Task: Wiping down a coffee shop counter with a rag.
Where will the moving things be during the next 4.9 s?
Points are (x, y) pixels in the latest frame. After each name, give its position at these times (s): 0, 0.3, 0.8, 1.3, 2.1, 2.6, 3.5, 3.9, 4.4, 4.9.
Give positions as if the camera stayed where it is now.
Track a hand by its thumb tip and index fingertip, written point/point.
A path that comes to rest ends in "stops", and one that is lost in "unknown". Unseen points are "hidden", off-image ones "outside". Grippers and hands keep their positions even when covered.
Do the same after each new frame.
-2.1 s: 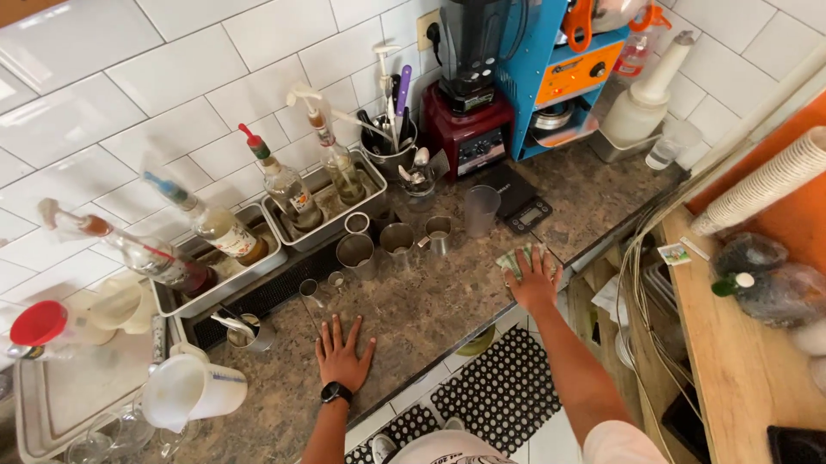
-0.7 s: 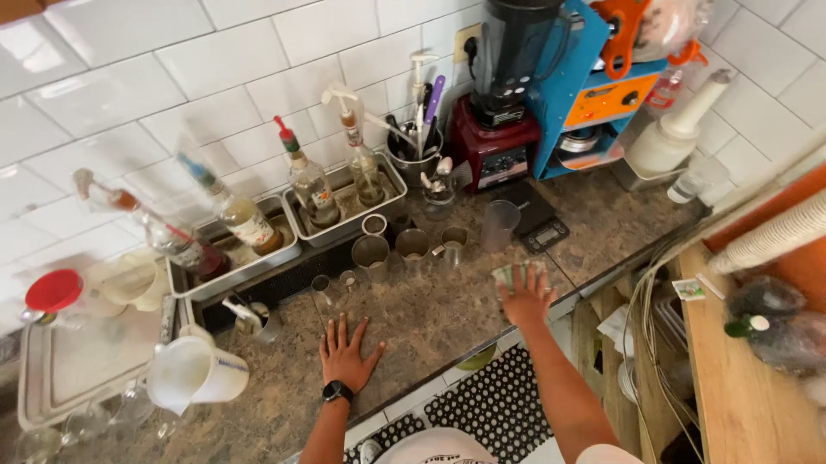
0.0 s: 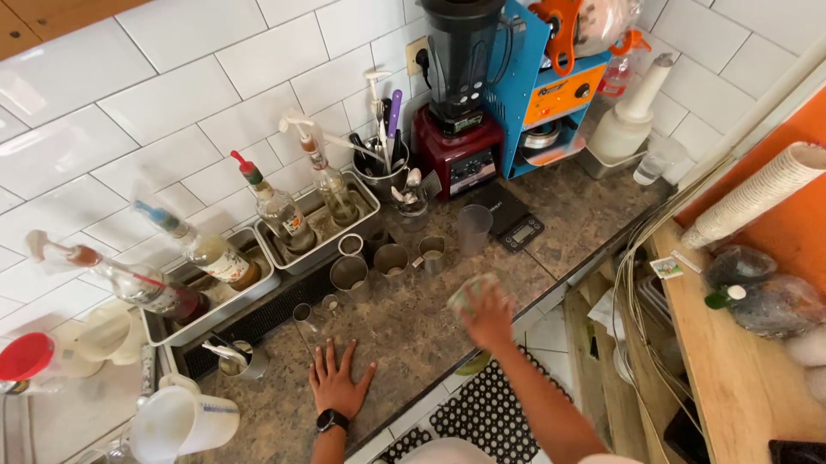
green and white rag: (474, 295) (494, 296) (449, 334) (454, 311) (395, 352) (381, 345) (469, 328) (413, 357) (429, 327) (482, 305)
right hand: (460, 307)/(468, 283) (482, 310)/(485, 288) (440, 355)/(437, 330) (438, 327)/(447, 298) (380, 374)/(385, 344) (368, 365)/(373, 338) (453, 341)/(465, 312) (398, 380)/(400, 347) (414, 349)/(417, 316) (462, 311)/(478, 289)

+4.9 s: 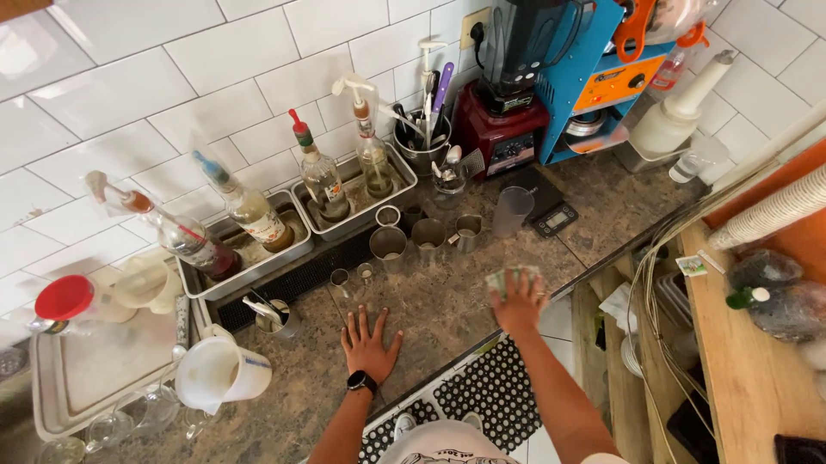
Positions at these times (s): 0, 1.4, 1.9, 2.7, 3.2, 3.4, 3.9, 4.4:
green and white rag: (514, 284) (498, 293) (516, 297) (457, 310) (487, 289) (440, 327) (459, 301) (503, 286)
right hand: (494, 288)/(510, 268) (479, 300)/(496, 280) (498, 305)/(508, 283) (443, 327)/(450, 298) (470, 300)/(481, 276) (431, 348)/(430, 320) (443, 315)/(449, 291) (482, 292)/(497, 270)

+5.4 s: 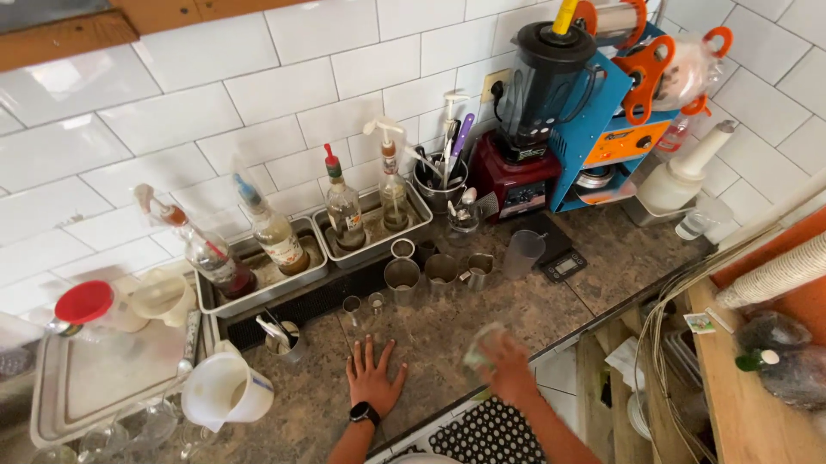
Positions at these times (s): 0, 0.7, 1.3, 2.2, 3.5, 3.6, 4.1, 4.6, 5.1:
green and white rag: (487, 347) (527, 341) (528, 361) (517, 333) (538, 318) (529, 321) (509, 335) (490, 347) (458, 356)
left hand: (407, 366)/(390, 340) (406, 367)/(391, 340) (406, 366)/(393, 341) (436, 377)/(428, 352) (437, 377)/(426, 350) (435, 378)/(424, 350) (429, 379)/(419, 351) stops
right hand: (476, 367)/(476, 340) (519, 346)/(525, 330) (518, 352)/(535, 358) (490, 338)/(507, 317) (513, 331)/(525, 309) (502, 326)/(519, 306) (483, 343)/(502, 321) (470, 365)/(480, 334) (444, 376)/(448, 344)

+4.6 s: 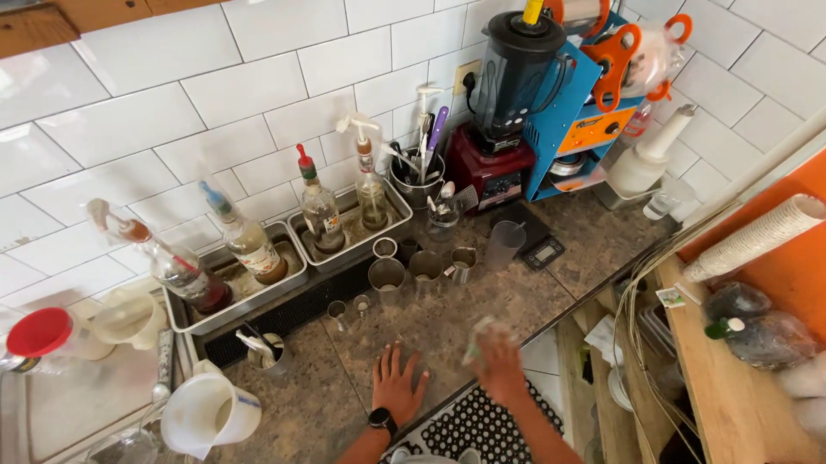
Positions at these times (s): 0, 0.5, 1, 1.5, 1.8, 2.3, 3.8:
green and white rag: (487, 340) (455, 352) (448, 345) (459, 320) (470, 342) (448, 357) (512, 318)
right hand: (468, 360)/(476, 329) (443, 373)/(445, 341) (430, 367)/(434, 336) (436, 340)/(447, 315) (454, 366)/(456, 338) (430, 380)/(435, 347) (484, 322)/(503, 302)

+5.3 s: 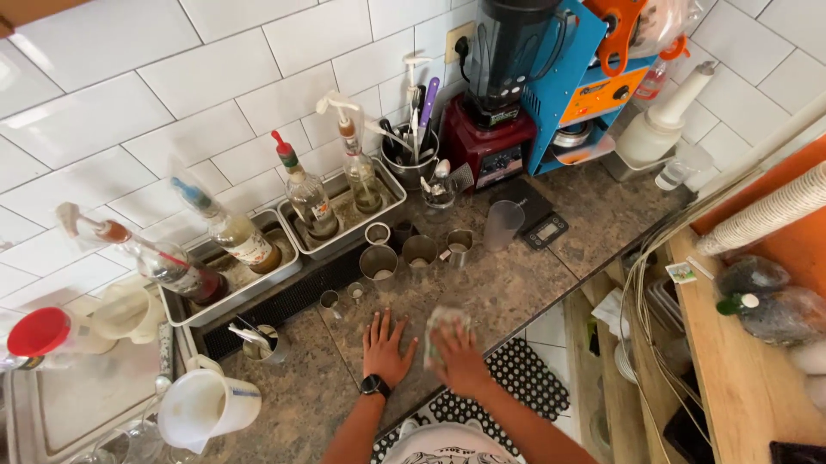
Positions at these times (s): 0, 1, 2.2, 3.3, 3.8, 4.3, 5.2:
green and white rag: (448, 334) (507, 289) (528, 287) (449, 339) (477, 307) (492, 309) (439, 316)
right hand: (435, 358)/(438, 324) (480, 304)/(492, 277) (500, 303)/(512, 277) (435, 362)/(434, 331) (448, 326)/(461, 300) (462, 321)/(478, 296) (423, 334)/(438, 303)

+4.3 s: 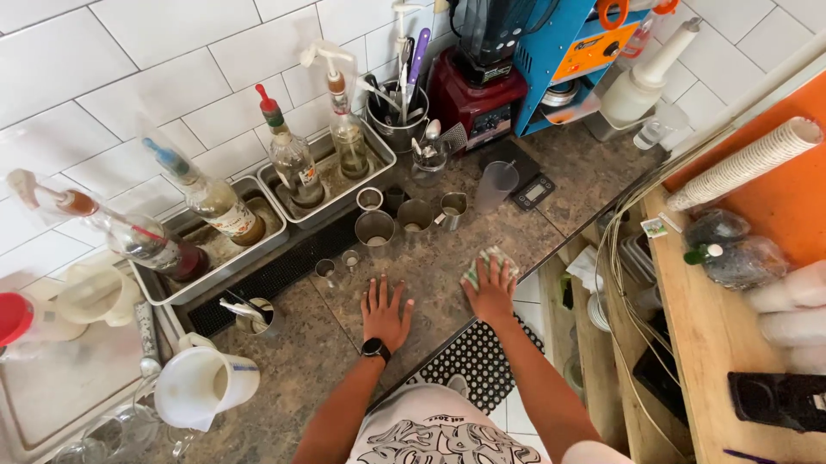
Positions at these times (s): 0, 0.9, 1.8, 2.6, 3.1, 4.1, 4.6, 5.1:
green and white rag: (490, 271) (439, 279) (408, 302) (414, 307) (458, 287) (417, 282) (400, 296) (427, 307)
left hand: (411, 301)/(402, 283) (413, 304)/(412, 283) (435, 322)/(419, 294) (442, 322)/(424, 293) (480, 307)/(469, 280) (445, 295)/(423, 272) (427, 311)/(407, 283) (448, 329)/(437, 296)
right hand: (462, 283)/(476, 259) (424, 298)/(438, 267) (493, 287)/(507, 264) (497, 298)/(500, 274) (499, 294)/(503, 268) (505, 296)/(505, 271) stops

